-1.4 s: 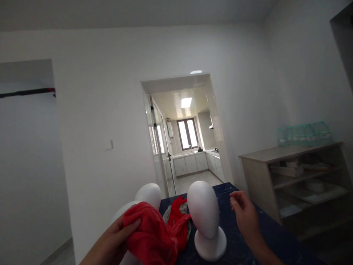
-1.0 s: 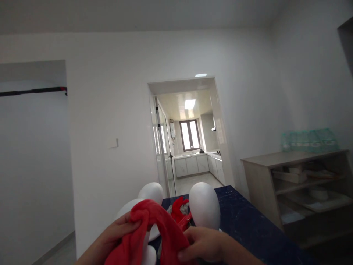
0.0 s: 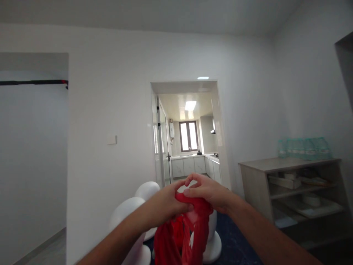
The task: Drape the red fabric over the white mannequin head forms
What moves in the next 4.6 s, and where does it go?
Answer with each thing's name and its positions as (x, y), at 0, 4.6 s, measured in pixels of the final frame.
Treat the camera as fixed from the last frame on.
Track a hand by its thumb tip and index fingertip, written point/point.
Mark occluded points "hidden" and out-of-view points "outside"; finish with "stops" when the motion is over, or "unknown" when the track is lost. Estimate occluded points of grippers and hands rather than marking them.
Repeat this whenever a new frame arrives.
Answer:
red fabric scarf: (188, 225) (200, 253)
left hand: (193, 209)/(194, 182) (204, 253)/(205, 240)
right hand: (184, 195)/(186, 187) (202, 244)/(202, 236)

